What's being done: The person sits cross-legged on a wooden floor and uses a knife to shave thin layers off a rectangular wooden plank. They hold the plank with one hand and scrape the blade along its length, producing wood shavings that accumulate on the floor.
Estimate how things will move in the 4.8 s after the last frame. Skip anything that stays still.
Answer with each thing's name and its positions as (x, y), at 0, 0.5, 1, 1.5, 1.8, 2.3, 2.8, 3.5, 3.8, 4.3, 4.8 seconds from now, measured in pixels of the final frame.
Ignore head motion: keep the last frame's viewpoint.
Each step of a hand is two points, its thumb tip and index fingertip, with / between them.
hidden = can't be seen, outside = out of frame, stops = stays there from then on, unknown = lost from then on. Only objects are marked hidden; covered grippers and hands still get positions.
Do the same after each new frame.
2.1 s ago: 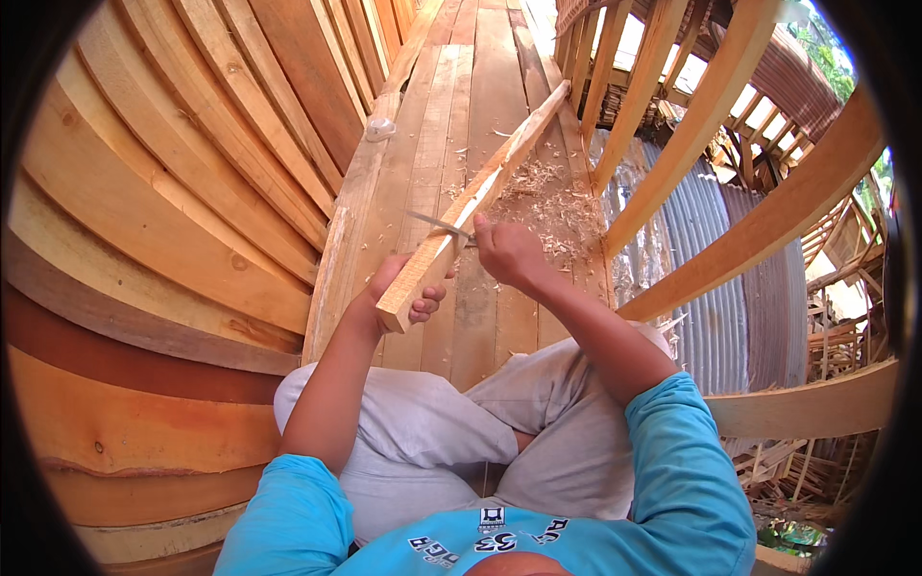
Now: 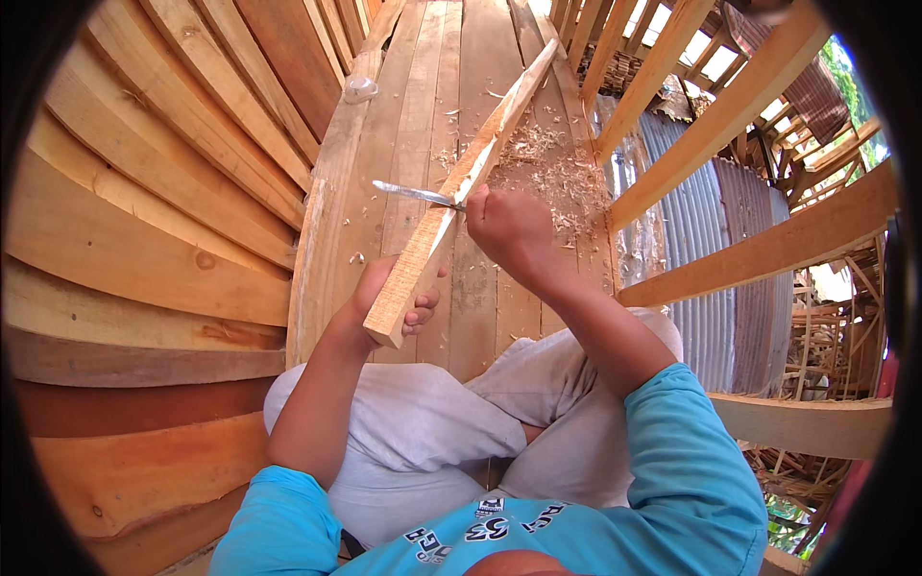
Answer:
long wooden plank: (457, 194) (460, 193) (465, 191) (484, 205) (461, 193) (462, 193) (468, 194) (464, 189) stops
steel knife with dark handle: (447, 202) (458, 192) (463, 184) (536, 156) (521, 160) (476, 177) (463, 189) (470, 187) (470, 185) (469, 178) (476, 176)
left hand: (411, 256)/(441, 275) (418, 253)/(448, 269) (421, 250)/(451, 267) (441, 277)/(468, 298) (413, 261)/(440, 278) (416, 261)/(443, 280) (424, 265)/(449, 283) (413, 262)/(441, 281) stops
right hand: (471, 198)/(489, 232) (488, 183)/(501, 217) (490, 179)/(501, 209) (553, 159)/(553, 187) (518, 149)/(523, 194) (495, 179)/(495, 201) (464, 194)/(492, 228) (465, 194)/(502, 215) (473, 182)/(503, 220) (470, 185)/(503, 219) (475, 184)/(503, 203)

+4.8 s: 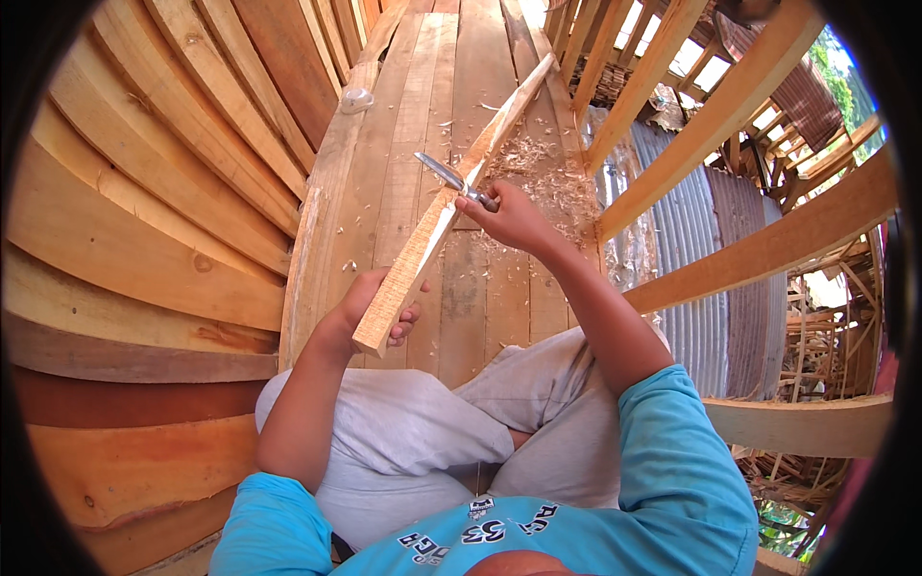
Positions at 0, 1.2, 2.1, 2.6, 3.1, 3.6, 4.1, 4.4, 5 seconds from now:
steel knife with dark handle: (464, 187) (469, 186) (464, 183) (465, 183) (476, 185) (464, 177) (483, 188) (475, 175) (498, 179)
right hand: (462, 195)/(490, 214) (467, 195)/(501, 210) (473, 195)/(478, 193) (468, 181)/(488, 221) (479, 178)/(502, 216) (470, 180)/(498, 221) (482, 176)/(509, 213) (474, 183)/(498, 217) (504, 172)/(525, 209)

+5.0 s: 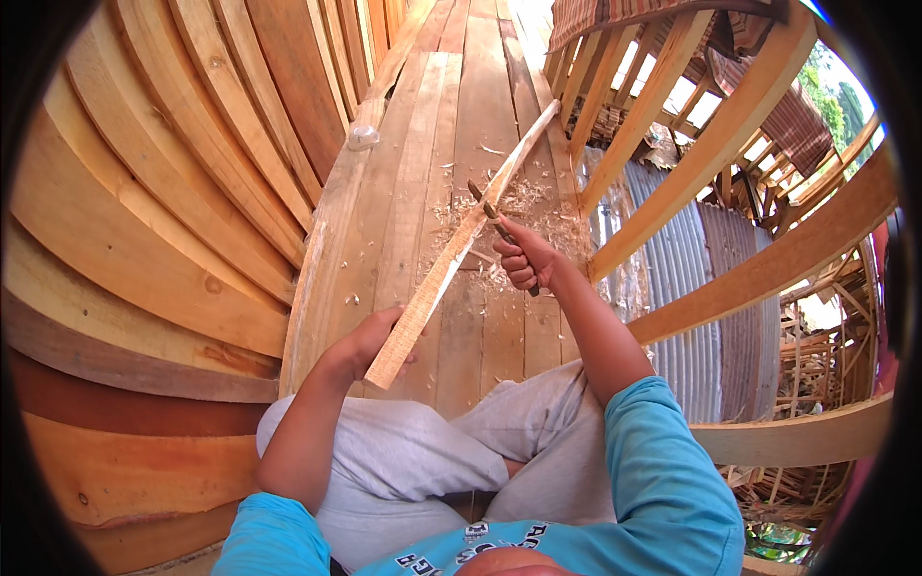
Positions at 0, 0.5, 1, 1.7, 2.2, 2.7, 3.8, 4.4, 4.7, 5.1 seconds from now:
steel knife with dark handle: (496, 220) (489, 200) (498, 203) (549, 193) (530, 218) (523, 235) (502, 266) (533, 269) (559, 243) (523, 220)
left hand: (410, 309)/(425, 329) (407, 309)/(425, 328) (407, 306)/(426, 328) (398, 307)/(417, 329) (399, 302)/(421, 325) (399, 302)/(422, 325) (407, 302)/(425, 324) (402, 306)/(421, 326) (400, 301)/(424, 321) (406, 290)/(439, 314)
right hand: (502, 214)/(521, 249) (485, 212)/(505, 241) (497, 200)/(516, 231) (547, 201)/(563, 230) (543, 235)/(538, 221) (541, 245)/(540, 241) (518, 287)/(511, 268) (545, 276)/(544, 269) (558, 266)/(561, 264) (524, 244)/(530, 240)

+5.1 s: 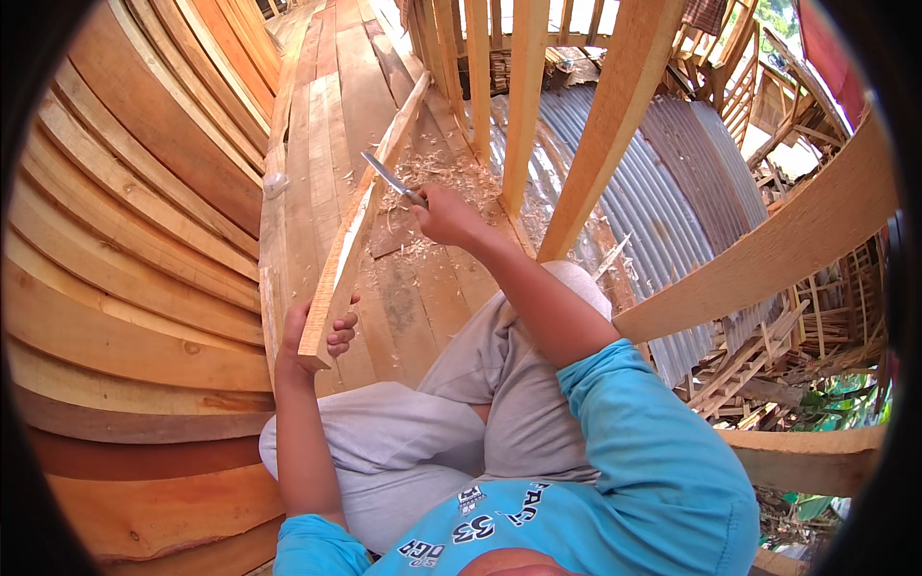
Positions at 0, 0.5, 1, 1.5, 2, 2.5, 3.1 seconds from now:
steel knife with dark handle: (405, 190) (494, 187) (442, 187) (359, 258) (367, 235) (368, 231) (365, 243)
left hand: (322, 290)/(356, 297) (326, 300)/(360, 303) (330, 299)/(366, 302) (332, 302)/(367, 303) (344, 297)/(373, 301) (349, 296)/(379, 298) (341, 291)/(373, 289)
right hand: (413, 209)/(421, 204) (494, 206)/(504, 209) (446, 194)/(454, 196) (372, 242)/(398, 264) (380, 214)/(403, 232) (380, 211)/(403, 231) (381, 220)/(402, 238)

